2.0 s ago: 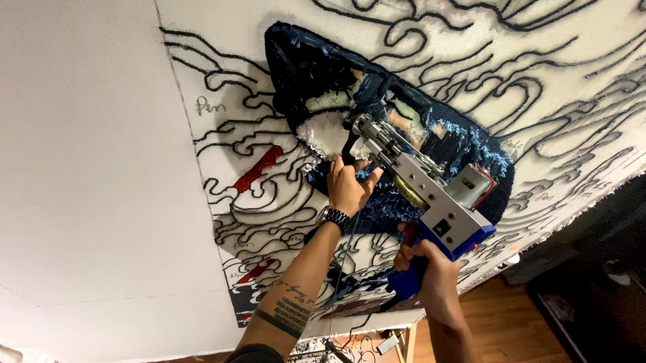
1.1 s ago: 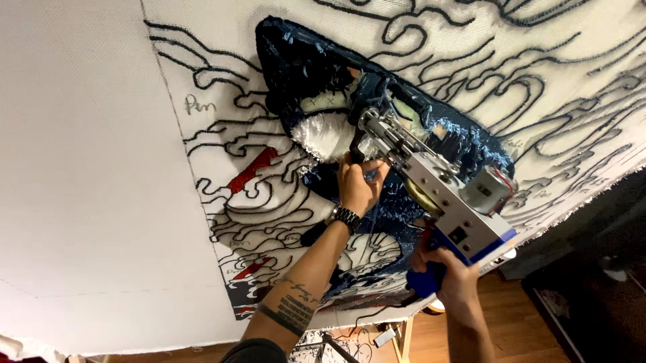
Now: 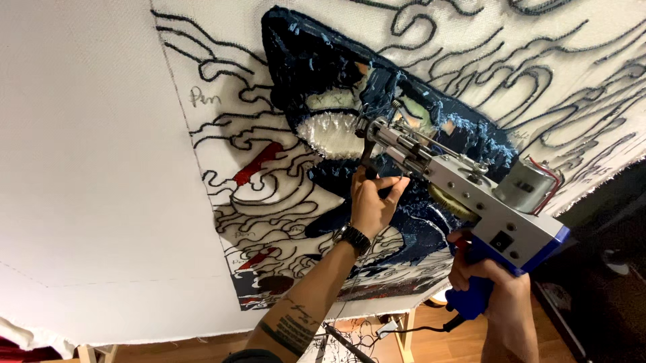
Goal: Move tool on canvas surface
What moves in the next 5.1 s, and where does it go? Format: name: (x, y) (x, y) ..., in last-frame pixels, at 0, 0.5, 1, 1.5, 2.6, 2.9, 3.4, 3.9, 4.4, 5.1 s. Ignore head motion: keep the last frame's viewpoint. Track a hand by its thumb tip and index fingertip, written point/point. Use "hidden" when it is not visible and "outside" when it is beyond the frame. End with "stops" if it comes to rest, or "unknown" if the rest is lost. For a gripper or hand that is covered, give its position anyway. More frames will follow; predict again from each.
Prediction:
silver and blue tufting gun: (472, 200) (443, 184) (422, 184) (425, 178) (470, 211) (493, 217) (504, 213) (479, 199) (449, 186) (450, 175)
left hand: (407, 181)/(401, 183) (392, 164)/(390, 167) (379, 162)/(374, 164) (381, 154)/(369, 151) (403, 173)/(394, 168) (416, 177)/(411, 177) (420, 184)/(417, 184) (410, 180)/(406, 184) (396, 163)/(391, 165) (394, 163)/(377, 153)
right hand: (467, 267)/(449, 239) (427, 245)/(425, 222) (404, 242)/(403, 221) (408, 232)/(407, 217) (459, 277)/(443, 248) (488, 292)/(473, 257) (501, 293)/(477, 255) (476, 266)/(466, 235) (445, 250)/(434, 220) (445, 237)/(424, 212)

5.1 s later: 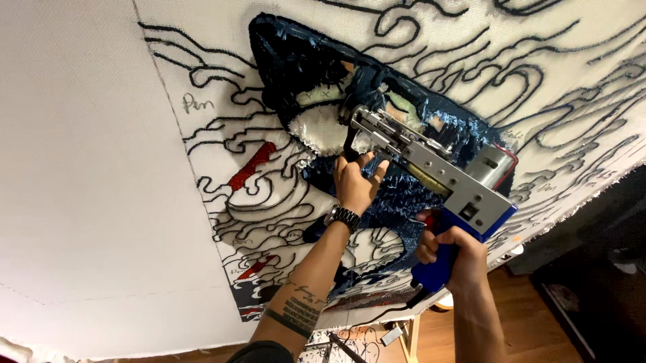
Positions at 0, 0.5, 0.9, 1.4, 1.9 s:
silver and blue tufting gun: (444, 178) (435, 193) (473, 241) (520, 279) (515, 302)
left hand: (388, 168)/(371, 159) (377, 165)/(371, 164) (397, 195)/(396, 193) (374, 174)/(368, 155) (384, 163)/(395, 133)
right hand: (439, 242)/(418, 217) (416, 245)/(421, 251) (456, 286)/(453, 261) (499, 333)/(503, 313) (505, 351)/(512, 336)

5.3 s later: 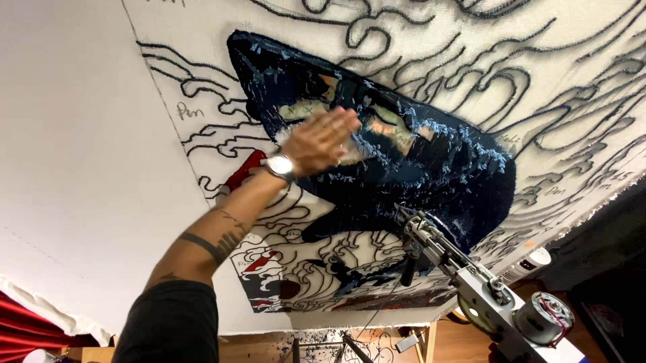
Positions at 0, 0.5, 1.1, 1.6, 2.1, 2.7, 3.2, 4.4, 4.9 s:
silver and blue tufting gun: hidden hidden (487, 264) (449, 240) (448, 245) (449, 241) (449, 254) (454, 250) (463, 234)
left hand: (348, 152)/(362, 122) (341, 144)/(352, 115) (356, 166)/(353, 155) (381, 220)/(371, 198) (376, 215)/(364, 200) (374, 232)/(351, 209) (369, 224)/(367, 217) (382, 220)/(367, 199) (383, 197)/(376, 185)

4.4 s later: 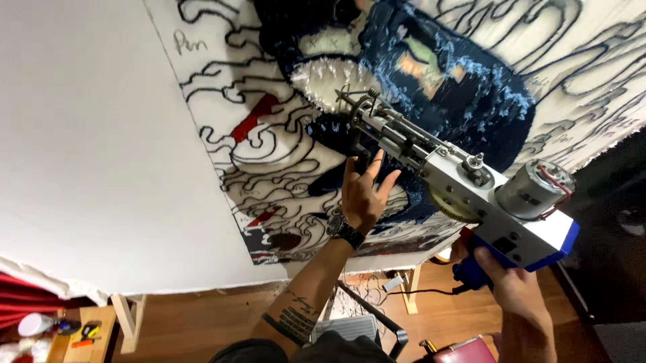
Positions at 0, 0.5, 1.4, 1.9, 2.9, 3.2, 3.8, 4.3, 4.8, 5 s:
silver and blue tufting gun: (474, 200) (490, 184) (471, 160) (445, 135) (425, 131) (428, 130) (420, 130) (413, 132) (409, 132) (409, 129)
left hand: (397, 173)/(381, 150) (404, 148)/(393, 135) (384, 143)/(374, 136) (374, 128)/(362, 125) (355, 111)/(345, 127) (357, 112)/(345, 128) (361, 112)/(349, 116) (360, 110)/(347, 118) (363, 113)/(353, 113) (367, 116)/(355, 112)
right hand: (478, 250)/(473, 227) (469, 239)/(461, 214) (451, 221)/(441, 200) (429, 193)/(435, 206) (432, 193)/(443, 173) (451, 195)/(452, 172) (444, 189)/(443, 159) (444, 189)/(439, 143) (450, 188)/(443, 144) (449, 187)/(443, 135)

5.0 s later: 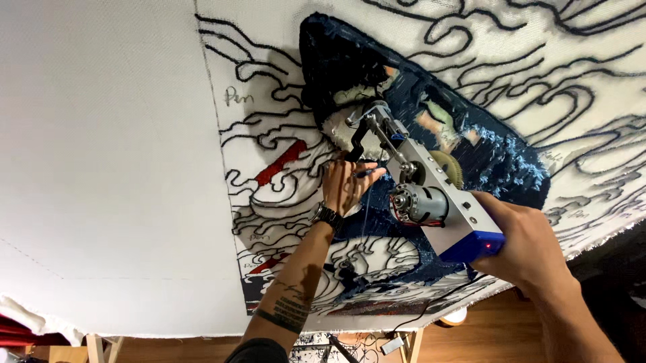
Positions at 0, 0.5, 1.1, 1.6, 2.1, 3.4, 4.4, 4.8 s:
silver and blue tufting gun: (429, 190) (424, 190) (418, 189) (413, 189) (408, 185) (466, 223) (479, 222) (472, 223)
left hand: (386, 173)/(374, 167) (382, 172)/(376, 169) (375, 173)/(374, 172) (380, 173)/(368, 166) (374, 175)/(369, 169) (386, 204)/(381, 203) (317, 114)/(308, 127) (334, 127)/(333, 128)
right hand: (472, 252)/(466, 200) (482, 251)/(464, 191) (474, 251)/(458, 189) (471, 246)/(453, 182) (474, 243)/(454, 181) (470, 279)/(477, 258) (483, 276)/(483, 263) (476, 275)/(465, 257)

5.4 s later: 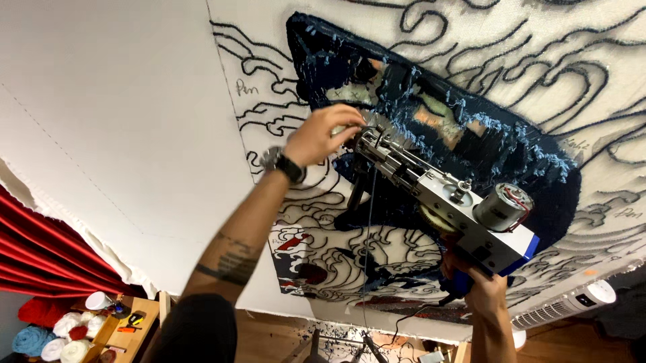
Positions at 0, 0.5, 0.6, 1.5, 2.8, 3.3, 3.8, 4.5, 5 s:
silver and blue tufting gun: (454, 207) (455, 213) (453, 215) (444, 216) (482, 196) (451, 177) (438, 175) (421, 180) (416, 179)
left hand: (358, 130)/(366, 124) (355, 119)/(361, 119) (352, 120)/(358, 119) (377, 189)/(370, 183) (412, 174)/(406, 174) (404, 160)/(395, 156) (383, 145)/(371, 159) (367, 142)/(368, 155) (366, 136)/(361, 154)
right hand: (450, 258)/(452, 254) (455, 263)/(455, 274) (456, 263)/(448, 261) (443, 265)/(446, 279) (484, 252)/(486, 230) (449, 227)/(454, 212) (428, 227)/(433, 220) (432, 238)/(439, 221) (434, 242)/(438, 204)

